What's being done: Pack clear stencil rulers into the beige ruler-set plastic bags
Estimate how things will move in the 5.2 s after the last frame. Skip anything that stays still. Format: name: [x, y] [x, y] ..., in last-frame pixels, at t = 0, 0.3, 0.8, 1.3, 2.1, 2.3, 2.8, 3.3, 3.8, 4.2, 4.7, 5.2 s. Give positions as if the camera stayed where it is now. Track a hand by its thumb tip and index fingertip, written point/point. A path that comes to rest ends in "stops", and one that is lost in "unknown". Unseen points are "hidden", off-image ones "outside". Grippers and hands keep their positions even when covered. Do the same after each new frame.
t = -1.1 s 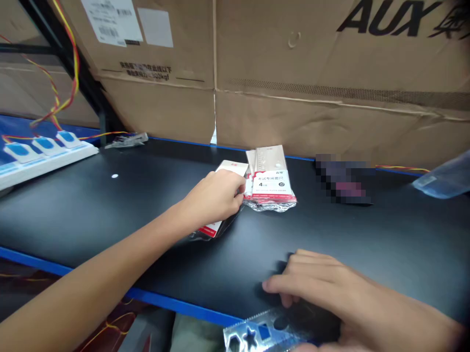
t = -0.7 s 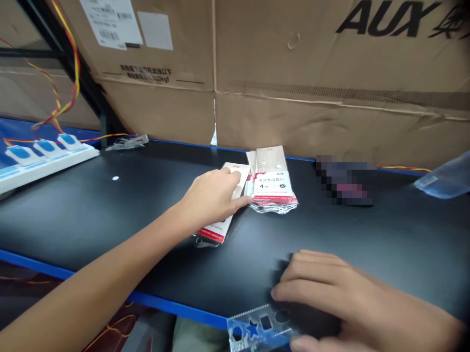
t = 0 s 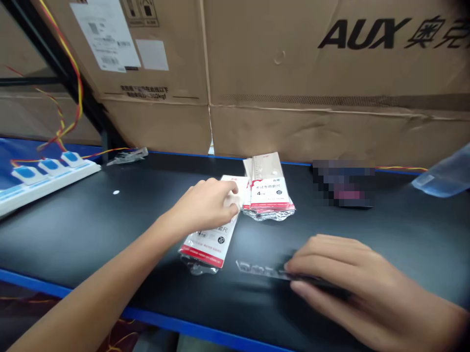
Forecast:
clear stencil ruler: [301, 277] [323, 264] [344, 284] [341, 264] [330, 276] [334, 269] [304, 248] [292, 245] [281, 253] [279, 269] [283, 270] [283, 265]
beige ruler-set plastic bag: [218, 220] [218, 215] [208, 210] [256, 190] [254, 214] [264, 219] [265, 224] [260, 235] [268, 242] [271, 247] [277, 257] [275, 258]
left hand: [236, 206]/[237, 196] [238, 220]/[241, 200] [223, 208]/[231, 188] [260, 212]/[262, 218] [265, 230]/[266, 238] [273, 239]/[277, 248] [272, 238]/[294, 240] [274, 239]/[288, 243] [278, 237]/[291, 243] [282, 241]/[299, 255] [285, 244]/[300, 252] [294, 280]/[308, 261]
right hand: [306, 288]/[289, 280] [306, 244]/[308, 256] [304, 230]/[312, 245] [341, 233]/[332, 231] [299, 234]/[297, 213] [305, 216]/[317, 219] [308, 235]/[296, 203] [305, 246]/[291, 204] [297, 251]/[289, 221] [297, 252]/[289, 220] [298, 257]/[281, 223] [303, 259]/[288, 213]

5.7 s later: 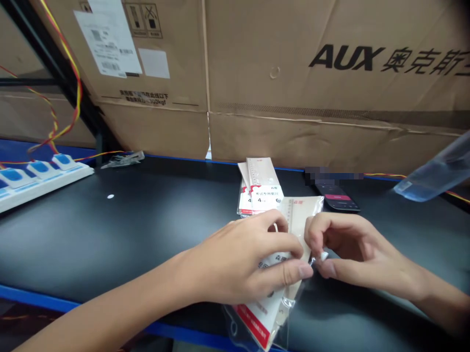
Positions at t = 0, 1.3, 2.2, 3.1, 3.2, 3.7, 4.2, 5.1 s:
clear stencil ruler: [288, 259] [273, 250] [278, 234] [296, 239] [293, 237] [294, 234] [291, 229] [269, 212]
beige ruler-set plastic bag: [279, 262] [279, 255] [278, 239] [290, 246] [289, 247] [292, 244] [299, 241] [285, 223]
left hand: [308, 274]/[302, 269] [287, 304]/[292, 272] [283, 251]/[276, 226] [277, 215]/[269, 219] [279, 217]/[270, 220] [280, 214]/[271, 217] [287, 221]/[275, 218] [281, 213]/[277, 202]
right hand: [316, 261]/[323, 255] [312, 273]/[318, 280] [296, 253]/[277, 233] [303, 264]/[291, 221] [304, 266]/[291, 227] [305, 256]/[305, 227] [299, 250]/[311, 201] [327, 219]/[329, 195]

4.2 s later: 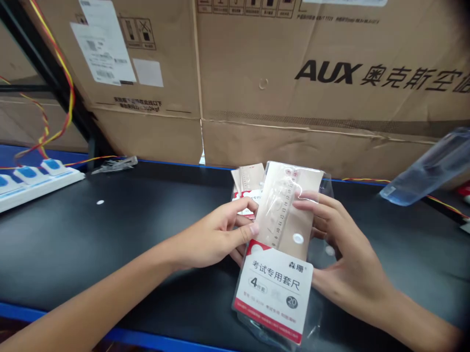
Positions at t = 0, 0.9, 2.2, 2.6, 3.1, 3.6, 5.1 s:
clear stencil ruler: [273, 235] [253, 218] [264, 244] [266, 248] [238, 232] [219, 213] [253, 192]
beige ruler-set plastic bag: [281, 246] [268, 229] [273, 255] [272, 258] [250, 248] [229, 222] [262, 196]
left hand: [269, 227]/[259, 224] [264, 220]/[261, 209] [287, 275]/[294, 220] [289, 281]/[296, 227] [278, 248]/[274, 208] [251, 206]/[247, 191] [258, 220]/[246, 203]
right hand: [282, 256]/[292, 207] [307, 224]/[308, 202] [287, 261]/[267, 236] [286, 262]/[265, 239] [292, 269]/[282, 257] [287, 230]/[287, 235] [283, 222]/[280, 202]

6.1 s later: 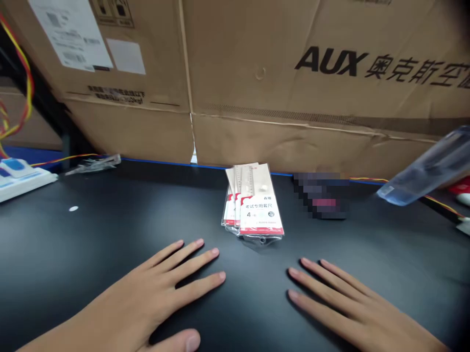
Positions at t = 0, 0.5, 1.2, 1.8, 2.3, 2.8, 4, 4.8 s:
clear stencil ruler: [249, 198] [249, 198] [249, 198] [246, 200] [247, 200] [248, 198] [247, 246] [241, 239]
beige ruler-set plastic bag: [258, 200] [258, 200] [258, 200] [256, 203] [258, 203] [259, 200] [256, 259] [255, 251]
left hand: [189, 330]/[220, 281] [173, 283]/[191, 247] [214, 195]/[219, 197] [225, 210]/[235, 204] [228, 209]/[238, 203] [244, 201]/[246, 198] [263, 249]/[275, 236] [263, 238]/[272, 230]

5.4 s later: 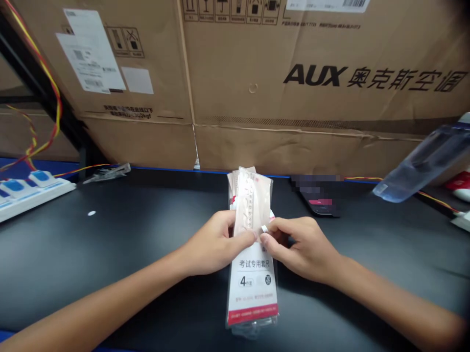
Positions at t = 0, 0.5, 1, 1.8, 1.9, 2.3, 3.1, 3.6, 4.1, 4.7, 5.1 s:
clear stencil ruler: [245, 235] [247, 240] [242, 236] [227, 209] [226, 209] [234, 216] [248, 225] [302, 213] [282, 197] [224, 194] [259, 203]
beige ruler-set plastic bag: [253, 244] [253, 251] [248, 243] [238, 216] [235, 215] [243, 223] [254, 234] [285, 225] [272, 199] [210, 197] [239, 215]
stack of beige ruler-set bags: [233, 192] [233, 192] [233, 192] [233, 192] [233, 192] [233, 192] [233, 192] [233, 192] [245, 199] [192, 200] [200, 197]
left hand: [263, 234]/[272, 231] [262, 243]/[283, 240] [257, 237]/[265, 236] [242, 216]/[247, 206] [241, 214]/[246, 202] [253, 216]/[254, 206] [257, 216]/[266, 224] [258, 224]/[262, 233] [248, 235]/[236, 190] [196, 217]/[202, 179] [220, 196]/[221, 178]
right hand: [266, 236]/[276, 251] [268, 239]/[283, 260] [270, 223]/[271, 249] [281, 222]/[294, 237] [283, 219]/[291, 234] [274, 238]/[264, 227] [269, 221]/[277, 221] [288, 200]/[298, 194] [280, 189]/[284, 187] [220, 182]/[218, 178] [253, 195]/[257, 196]

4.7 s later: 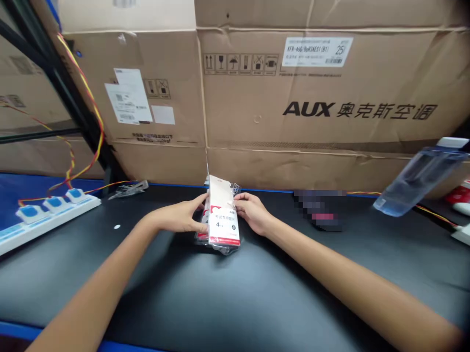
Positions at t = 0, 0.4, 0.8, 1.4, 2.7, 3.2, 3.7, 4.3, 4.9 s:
clear stencil ruler: [235, 209] [267, 218] [292, 230] [292, 239] [283, 229] [288, 233] [284, 221] [282, 217] [281, 216]
beige ruler-set plastic bag: [222, 212] [250, 229] [255, 239] [253, 248] [257, 249] [251, 223] [245, 215] stops
stack of beige ruler-set bags: [208, 215] [214, 212] [214, 212] [214, 212] [214, 212] [214, 212] [214, 212] [214, 212] [219, 211]
left hand: [214, 230]/[216, 196] [235, 212]/[233, 195] [251, 239]/[241, 203] [243, 246]/[246, 234] [256, 257]/[258, 250] [261, 257]/[255, 244] [248, 240]/[249, 244] [243, 238]/[246, 242] [230, 218]/[227, 206]
right hand: [231, 198]/[229, 195] [262, 211]/[265, 211] [288, 217]/[290, 214] [287, 225]/[286, 228] [275, 245]/[262, 239] [282, 232]/[274, 228] [277, 233]/[276, 216] [282, 230]/[280, 228] [281, 232]/[276, 218]

